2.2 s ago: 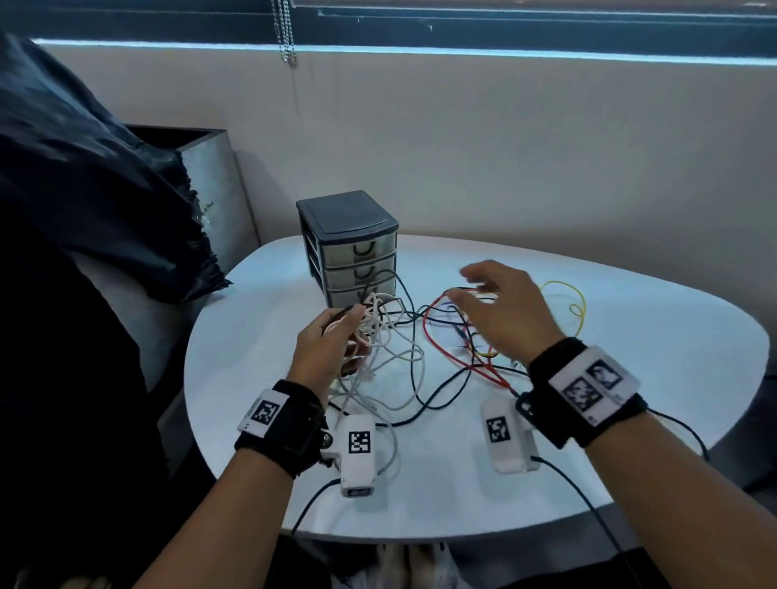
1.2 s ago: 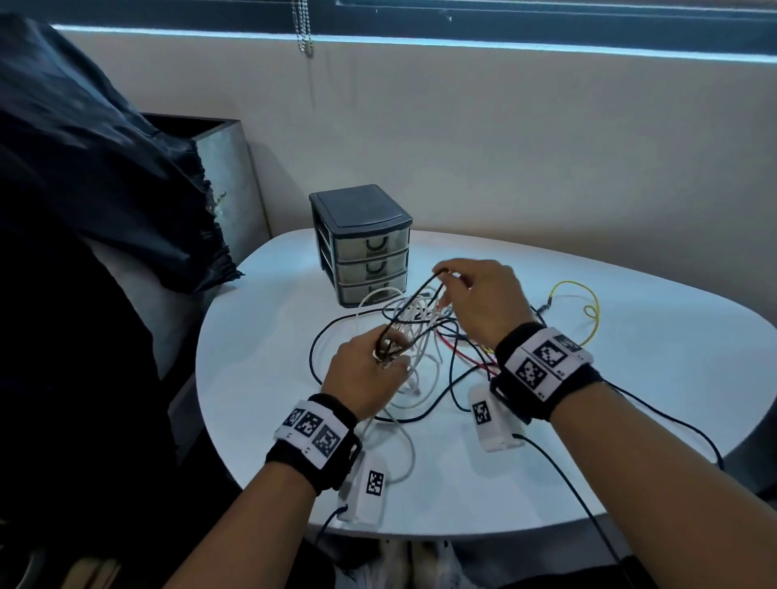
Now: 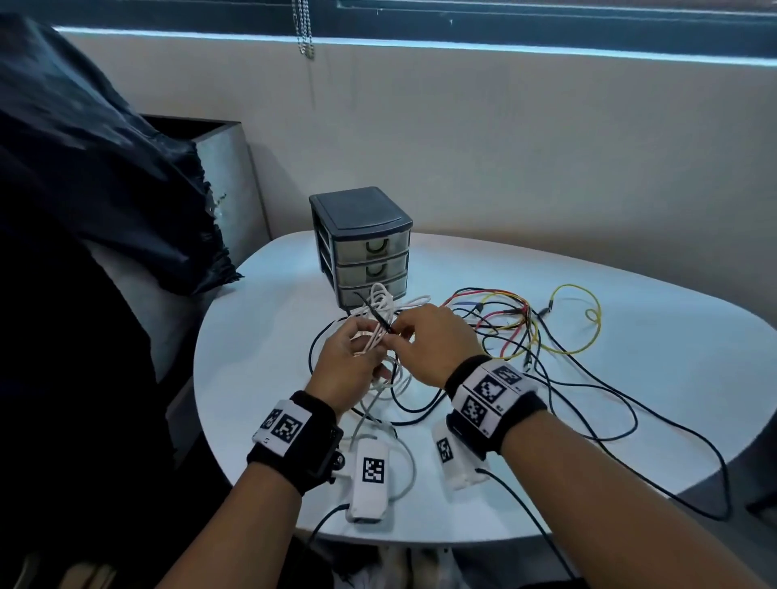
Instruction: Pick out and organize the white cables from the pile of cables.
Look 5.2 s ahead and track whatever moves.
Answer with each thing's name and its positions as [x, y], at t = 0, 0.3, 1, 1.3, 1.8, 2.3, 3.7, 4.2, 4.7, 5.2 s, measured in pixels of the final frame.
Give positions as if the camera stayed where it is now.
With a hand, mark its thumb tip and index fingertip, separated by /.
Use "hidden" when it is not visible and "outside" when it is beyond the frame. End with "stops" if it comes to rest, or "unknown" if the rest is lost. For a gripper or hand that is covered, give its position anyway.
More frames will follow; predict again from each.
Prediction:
bundle of white cables: [381, 340] [390, 347] [367, 333] [369, 335] [386, 343] [378, 334] [400, 342] [401, 342] [403, 350] [368, 331]
thin black cable: [384, 323] [405, 299] [603, 255] [598, 249] [552, 188] [589, 165] hidden [552, 288] stops
long black cable: [419, 419] [419, 419] [419, 419] [419, 419] [419, 419] [419, 419] [419, 419] [435, 410] [434, 408] [439, 403]
left hand: [379, 348]/[381, 335] [395, 321]/[378, 293] [345, 320]/[324, 352] [349, 319]/[335, 342] [381, 300]/[383, 313] [372, 302]/[371, 316] [388, 287]/[397, 302] [391, 306]/[415, 319] [407, 322]/[422, 329] [335, 279]/[357, 297]
right hand: [385, 330]/[391, 335] [420, 294]/[415, 299] [686, 256]/[675, 260] [681, 251]/[670, 260] [617, 172]/[616, 179] [646, 159]/[593, 203] [490, 234]/[488, 230] [421, 312]/[422, 326] [423, 325]/[436, 340] [554, 257]/[545, 266]

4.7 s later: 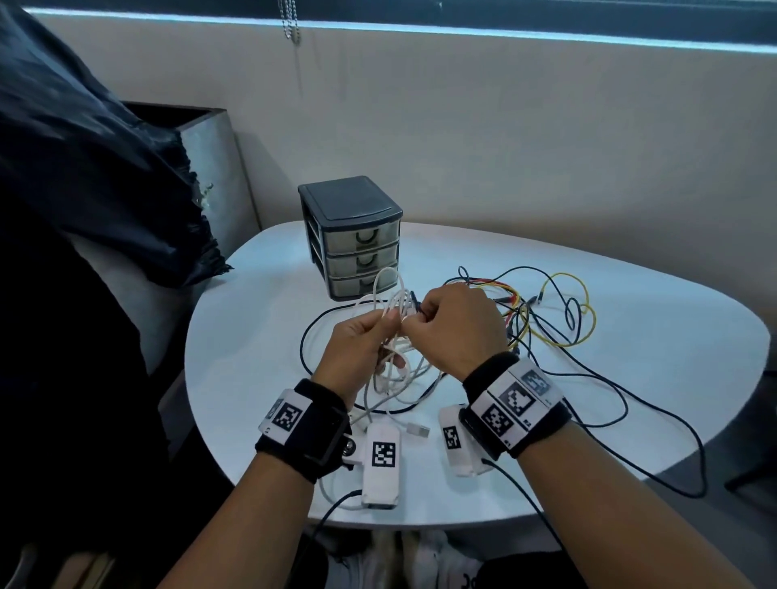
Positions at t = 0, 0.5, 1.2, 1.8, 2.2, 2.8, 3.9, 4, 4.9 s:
bundle of white cables: [392, 340] [358, 322] [325, 225] [284, 241] [267, 264] [284, 252] [360, 282] [364, 279] [363, 252]
tangle of red, yellow and black cables: [528, 316] [528, 316] [520, 308] [484, 319] [499, 320] [501, 318] [512, 314] [513, 310] [530, 297]
left hand: [396, 313]/[412, 320] [323, 270]/[346, 289] [271, 134]/[295, 173] [230, 182]/[249, 202] [211, 215]/[234, 235] [232, 172]/[257, 197] [351, 221]/[364, 245] [355, 224]/[367, 249] [345, 177]/[359, 204]
right hand: [412, 315]/[425, 330] [541, 247]/[532, 255] [449, 290]/[437, 293] [468, 287]/[476, 308] [584, 267]/[580, 291] [590, 284]/[574, 299] [472, 366]/[479, 360] [467, 366]/[477, 363] [501, 298]/[509, 286]

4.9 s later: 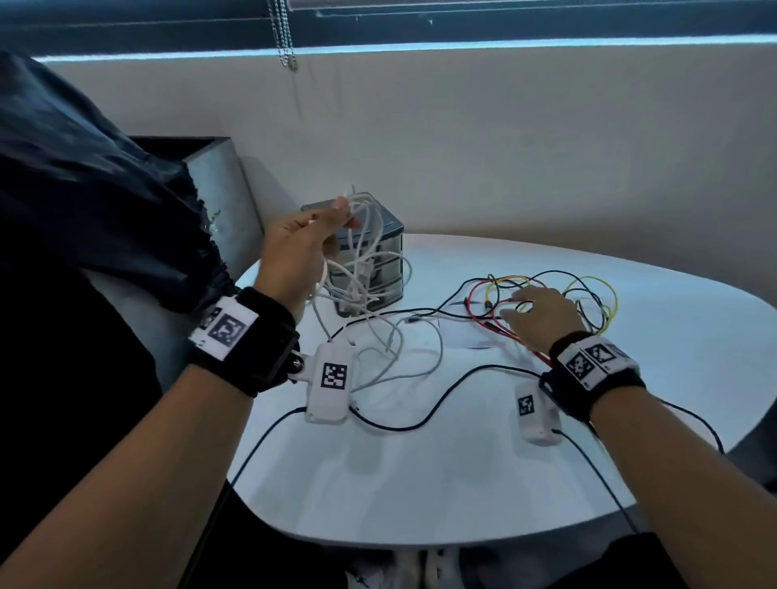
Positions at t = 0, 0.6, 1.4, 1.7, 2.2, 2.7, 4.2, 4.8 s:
bundle of white cables: [362, 273] [407, 364] [399, 408] [403, 405] [400, 409] [397, 417] [442, 373] [456, 351]
tangle of red, yellow and black cables: [534, 306] [533, 331] stops
left hand: [340, 202]/[356, 228] [393, 329]/[415, 324] [394, 390]/[408, 377] [423, 419]/[411, 372] [399, 399]/[408, 376] [387, 406]/[403, 394] [426, 341]/[437, 318] [317, 288]/[329, 281]
right hand: [506, 308]/[513, 295] [451, 359]/[442, 360] [452, 396]/[450, 406] [480, 380]/[471, 397] [473, 389]/[420, 401] [457, 406]/[461, 392] [442, 339]/[450, 330] [512, 294]/[513, 303]

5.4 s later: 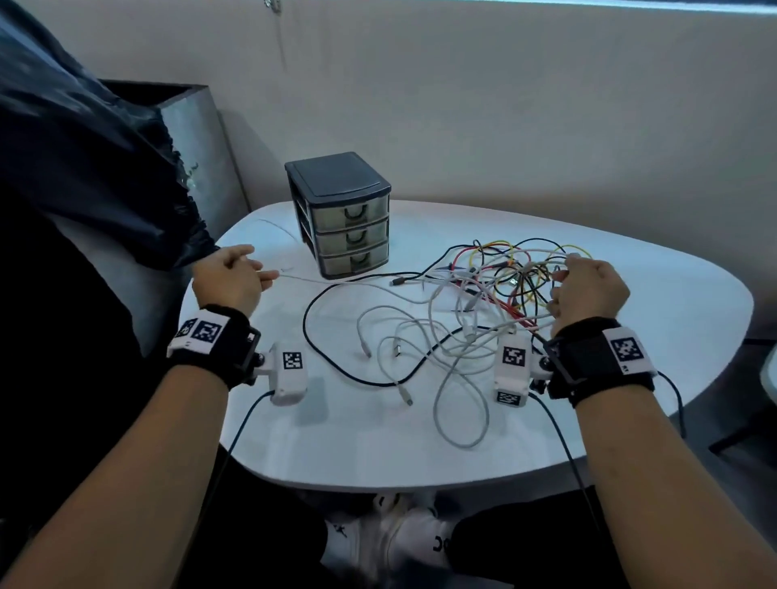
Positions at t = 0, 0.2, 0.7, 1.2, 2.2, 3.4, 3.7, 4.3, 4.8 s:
bundle of white cables: [461, 322] [454, 328] [463, 328] [447, 319] [495, 308] [472, 301] [464, 304] [429, 303] [423, 314]
left hand: [238, 265]/[253, 253] [283, 280]/[265, 271] [426, 333]/[435, 322] [439, 263]/[440, 264] [195, 187]/[212, 187] [488, 257]/[487, 270] [423, 220]/[433, 236] [257, 182]/[273, 190] [311, 178]/[335, 201]
right hand: [569, 260]/[566, 266] [530, 267]/[527, 267] [483, 278]/[485, 278] [474, 259]/[478, 279] [601, 264]/[592, 276] [492, 230]/[476, 238] [525, 263]/[497, 253] [587, 298]/[586, 288] [567, 309]/[570, 296]

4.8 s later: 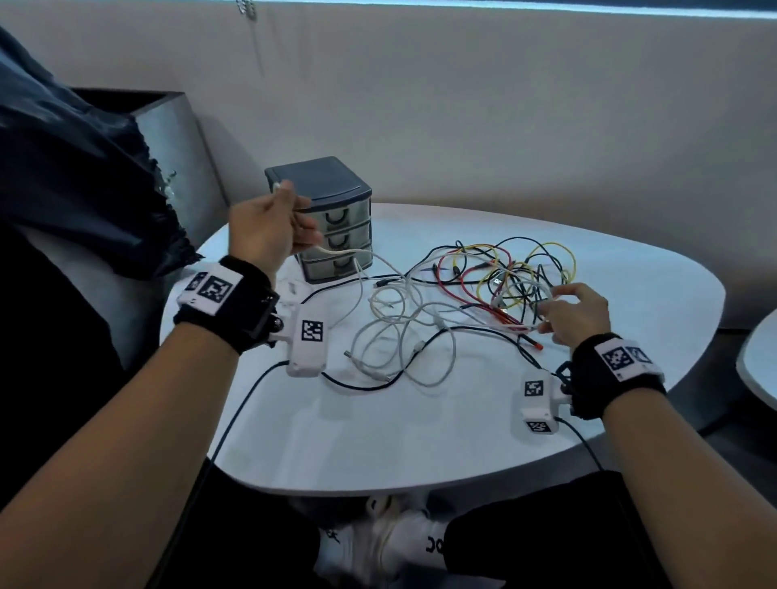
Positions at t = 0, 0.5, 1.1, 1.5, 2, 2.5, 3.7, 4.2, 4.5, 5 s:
bundle of white cables: [407, 316] [395, 316] [406, 290] [396, 312] [379, 323] [379, 314] [362, 321] stops
single white cable: hidden hidden [534, 244] [588, 243] [554, 268] [470, 369] [503, 211] [492, 189] [437, 173] [413, 157]
left hand: [289, 183]/[313, 206] [344, 160]/[363, 187] [305, 236]/[317, 260] [219, 233]/[235, 245] [287, 274]/[256, 257] [346, 235]/[354, 256] [383, 209]/[386, 195] [419, 235]/[426, 249] [382, 151]/[393, 162] [330, 113]/[343, 121]
right hand: [547, 306]/[550, 293] [429, 338]/[418, 314] [509, 235]/[508, 247] [618, 235]/[592, 242] [531, 263]/[533, 272] [443, 338]/[457, 331] [488, 188]/[485, 200] [470, 183]/[469, 182] [467, 221]/[448, 201] [388, 319]/[395, 326]

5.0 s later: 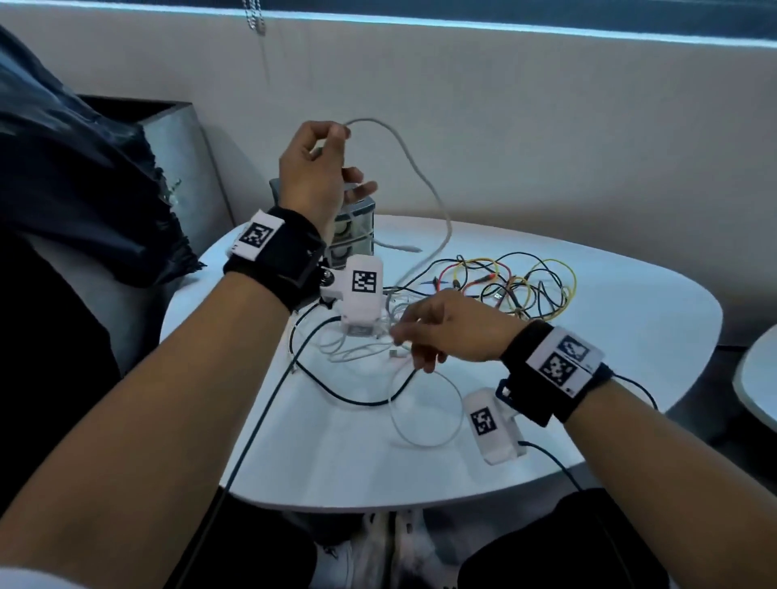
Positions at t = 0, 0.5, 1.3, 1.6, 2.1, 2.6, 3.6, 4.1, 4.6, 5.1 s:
single white cable: [419, 176] [451, 156] [391, 267] [396, 273] [349, 295] [422, 261] [399, 217] [362, 262] [327, 333] [421, 408]
left hand: [339, 131]/[351, 140] [291, 197]/[279, 225] [375, 260]/[392, 280] [363, 283]/[366, 317] [291, 199]/[318, 201] [394, 282]/[408, 316] [376, 204]/[417, 231] [348, 227]/[366, 262] [271, 298]/[312, 283] [397, 405]/[410, 456]
right hand: [391, 335]/[398, 341] [573, 120]/[599, 85] [388, 273]/[376, 244] [421, 267]/[420, 272] [379, 344]/[366, 346] [458, 213]/[446, 216] [425, 194]/[419, 200] [381, 265]/[378, 292] [394, 386]/[386, 404] [463, 372]/[457, 380]

